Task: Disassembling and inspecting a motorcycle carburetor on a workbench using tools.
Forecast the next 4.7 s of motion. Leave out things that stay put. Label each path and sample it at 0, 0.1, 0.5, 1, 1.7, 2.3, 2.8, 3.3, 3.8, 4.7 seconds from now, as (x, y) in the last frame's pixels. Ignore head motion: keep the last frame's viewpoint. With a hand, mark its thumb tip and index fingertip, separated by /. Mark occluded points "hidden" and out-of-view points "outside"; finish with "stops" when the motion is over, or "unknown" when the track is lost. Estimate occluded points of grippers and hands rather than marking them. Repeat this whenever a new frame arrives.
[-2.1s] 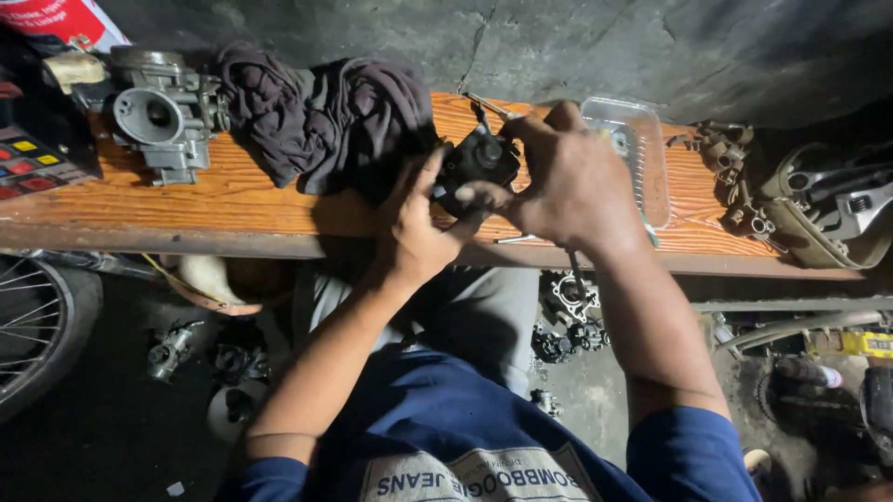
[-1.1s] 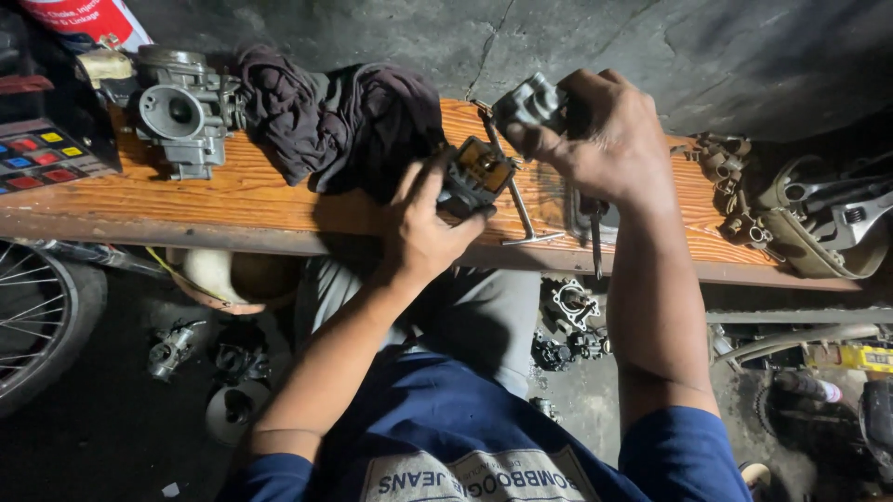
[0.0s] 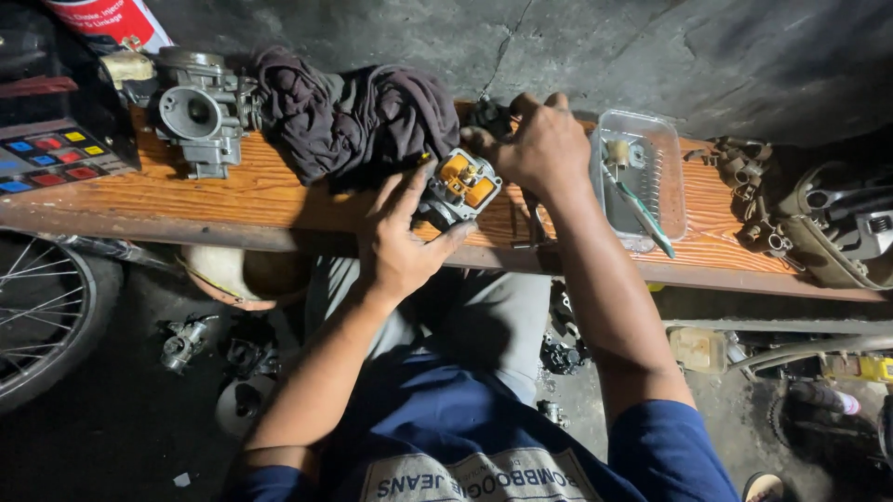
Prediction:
screwdriver with red and black grip: (532, 211) (539, 211) (586, 233) (570, 250) (570, 240) (571, 231) (544, 230) (532, 208) (521, 210) (517, 184)
left hand: (470, 225)/(433, 162) (472, 228)/(435, 159) (463, 228)/(445, 160) (487, 221)/(451, 161) (473, 217)/(456, 156) (456, 211)/(453, 153) (457, 204)/(471, 159) (479, 183)/(472, 166) (469, 181)/(475, 167) (481, 220)/(413, 133)
right hand: (480, 138)/(520, 115) (487, 126)/(527, 105) (533, 123)/(544, 119) (487, 170)/(488, 157) (482, 173)/(481, 159) (534, 113)/(532, 120) (539, 160)/(530, 125) (534, 147)/(554, 115) (529, 157)/(550, 130) (536, 139)/(557, 137)

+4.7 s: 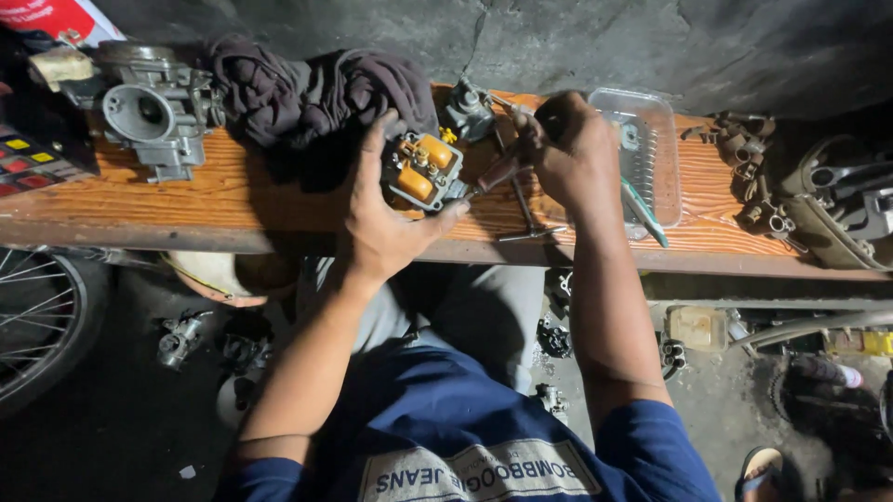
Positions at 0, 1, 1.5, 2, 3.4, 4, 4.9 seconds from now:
carburetor body with orange floats: (423, 172) (432, 177) (435, 184) (432, 182) (435, 193) (443, 193) (440, 199)
left hand: (463, 210)/(385, 119) (478, 213)/(396, 113) (472, 214)/(420, 122) (452, 173)/(421, 126) (483, 227)/(428, 135) (496, 230)/(435, 134) (491, 243)/(443, 140)
right hand: (522, 120)/(545, 117) (505, 145)/(522, 128) (459, 157)/(480, 169) (444, 138)/(468, 183) (453, 170)/(464, 166) (475, 154)/(468, 155) (465, 174)/(471, 176)

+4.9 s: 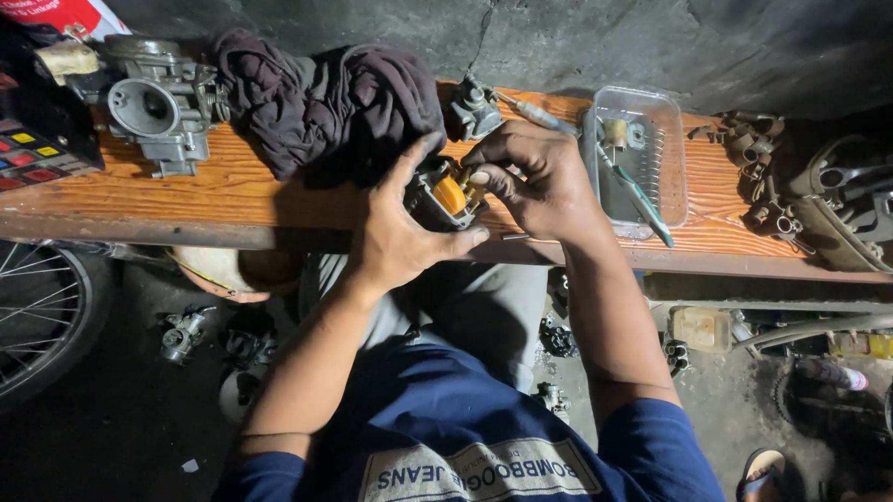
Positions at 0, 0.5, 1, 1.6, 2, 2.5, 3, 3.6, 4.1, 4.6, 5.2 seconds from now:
carburetor body with orange floats: (444, 197) (437, 198) (444, 199) (449, 199) (450, 201) (452, 201) (457, 201) (459, 205) stops
slim brass carburetor jet: (470, 185) (465, 184) (466, 182) (475, 178) (476, 183) (479, 186) (485, 184) (488, 179) (489, 181) (495, 188) (488, 189)
left hand: (495, 241)/(447, 137) (487, 242)/(442, 139) (493, 240)/(445, 140) (497, 243)/(451, 140) (494, 248)/(449, 144) (498, 246)/(453, 142) (501, 246)/(456, 141) (505, 246)/(462, 142) (506, 246)/(465, 139) (515, 249)/(473, 140) (507, 243)/(465, 146)
right hand: (469, 171)/(475, 173) (466, 175)/(465, 169) (466, 178)/(470, 175) (491, 163)/(478, 165) (480, 182)/(476, 175) (478, 179)/(483, 171) (487, 178)/(492, 167) (485, 187)/(492, 170) (491, 175)/(490, 167) (495, 173)/(498, 171) (491, 177)/(497, 171)

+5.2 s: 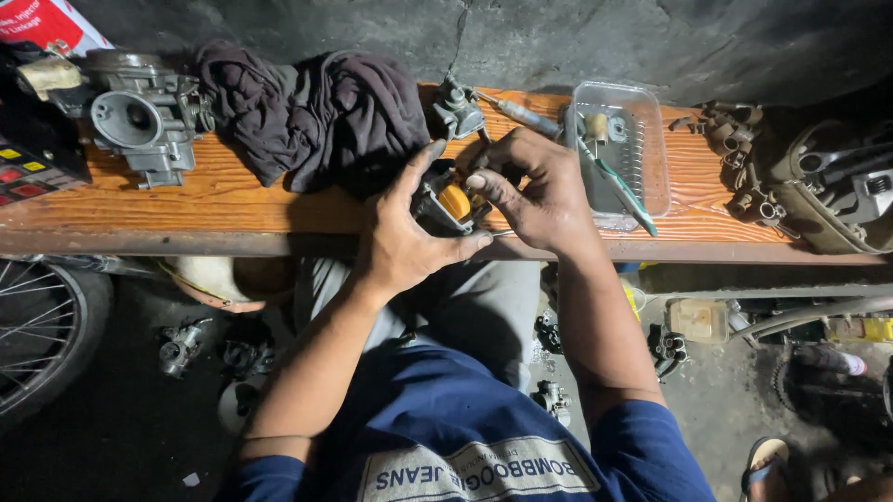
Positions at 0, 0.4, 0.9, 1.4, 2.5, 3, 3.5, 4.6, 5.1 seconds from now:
carburetor body with orange floats: (449, 202) (449, 201) (451, 203) (453, 202) (477, 227) (476, 228) (468, 214) stops
slim brass carburetor jet: (470, 187) (468, 182) (473, 179) (475, 177) (498, 189) (496, 188) (591, 139) hidden hidden
left hand: (492, 240)/(447, 146) (490, 241)/(448, 146) (499, 243)/(455, 150) (499, 244)/(453, 151) (514, 283)/(455, 175) (515, 281)/(457, 169) (502, 260)/(455, 163) (511, 259)/(463, 173) (515, 261)/(466, 166)
right hand: (473, 175)/(479, 168) (473, 178)/(470, 174) (485, 167)/(482, 167) (487, 167)/(484, 163) (506, 183)/(503, 168) (508, 182)/(505, 165) (612, 137)/(617, 128) (597, 159)/(594, 153) (550, 174)/(546, 169)

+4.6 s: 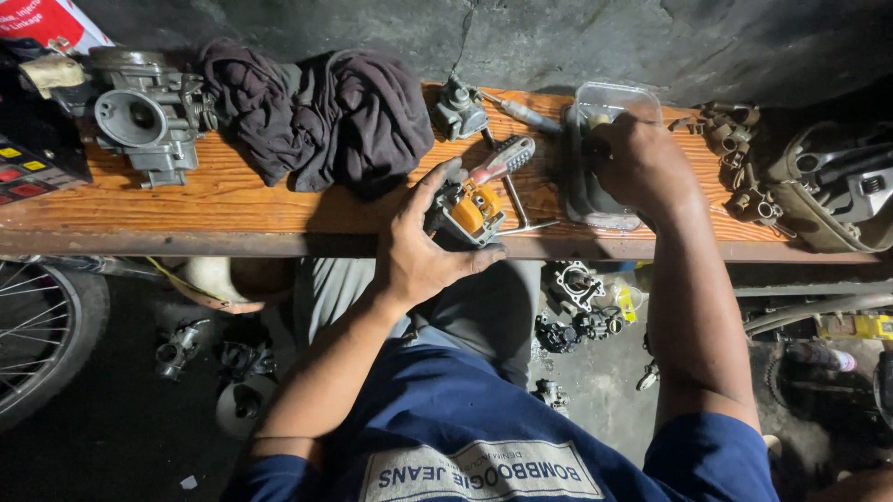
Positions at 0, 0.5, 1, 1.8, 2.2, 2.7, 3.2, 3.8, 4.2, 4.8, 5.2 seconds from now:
carburetor body with orange floats: (467, 213) (473, 213) (473, 218) (462, 215) (433, 203) (371, 184) (403, 194) (465, 217) (464, 217) (470, 213) (471, 207)
screwdriver with red and black grip: (502, 160) (502, 160) (502, 160) (502, 160) (502, 160) (502, 160) (502, 160) (502, 160) (487, 142) (465, 137) (465, 137)
metal T-handle socket wrench: (511, 187) (511, 187) (511, 187) (511, 187) (511, 187) (511, 187) (511, 187) (502, 189) (519, 176) (584, 158) (555, 128)
left hand: (513, 257)/(464, 171) (517, 260)/(467, 165) (524, 256)/(475, 177) (512, 255)/(463, 182) (489, 242)/(427, 168) (439, 217)/(363, 151) (464, 233)/(396, 162) (515, 262)/(467, 186) (507, 262)/(462, 189) (510, 252)/(457, 173) (514, 246)/(457, 168)
right hand: (597, 157)/(594, 151) (551, 172)/(548, 167) (498, 210)/(509, 204) (529, 182)/(531, 175) (549, 154)/(543, 140) (510, 186)/(501, 139) (505, 247)/(503, 221) (518, 249)/(514, 225) (548, 241)/(548, 209) (644, 146)/(659, 139) (622, 114)/(639, 96)

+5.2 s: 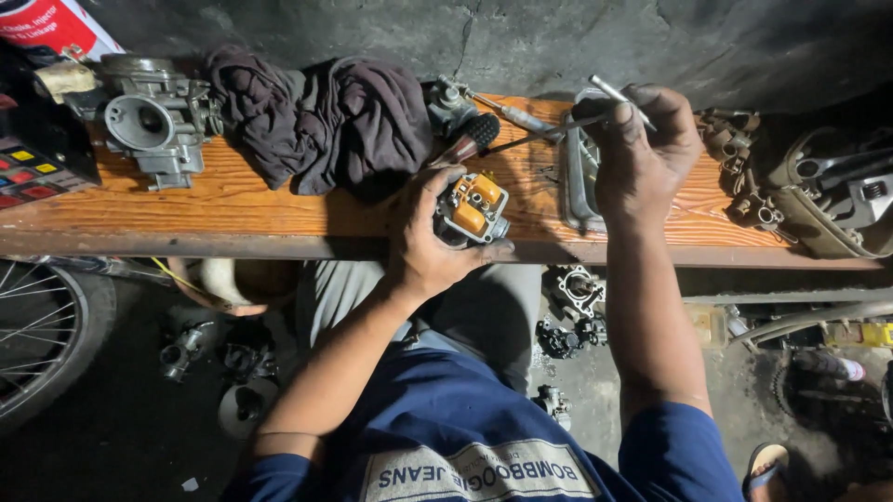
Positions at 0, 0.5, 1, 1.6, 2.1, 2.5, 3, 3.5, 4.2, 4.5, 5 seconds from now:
metal T-handle socket wrench: (554, 131) (581, 142) (584, 146) (568, 153) (559, 152) (547, 156) (529, 167) (524, 180) (531, 168) (527, 167) (521, 175)
left hand: (514, 247)/(458, 171) (518, 245)/(462, 169) (513, 249)/(468, 175) (501, 245)/(468, 168) (501, 243)/(467, 168) (501, 243)/(468, 168) (497, 237)/(468, 168) (504, 244)/(470, 172) (513, 245)/(472, 171) stops
right hand: (620, 118)/(637, 101) (710, 62)/(770, 46) (762, 47)/outside (780, 41)/(756, 13) (774, 41)/(718, 34) (759, 40)/(700, 36) (748, 62)/(691, 53) (740, 76)/(696, 87) (729, 53)/(709, 35) (720, 63)/(684, 58) (726, 66)/(679, 88)

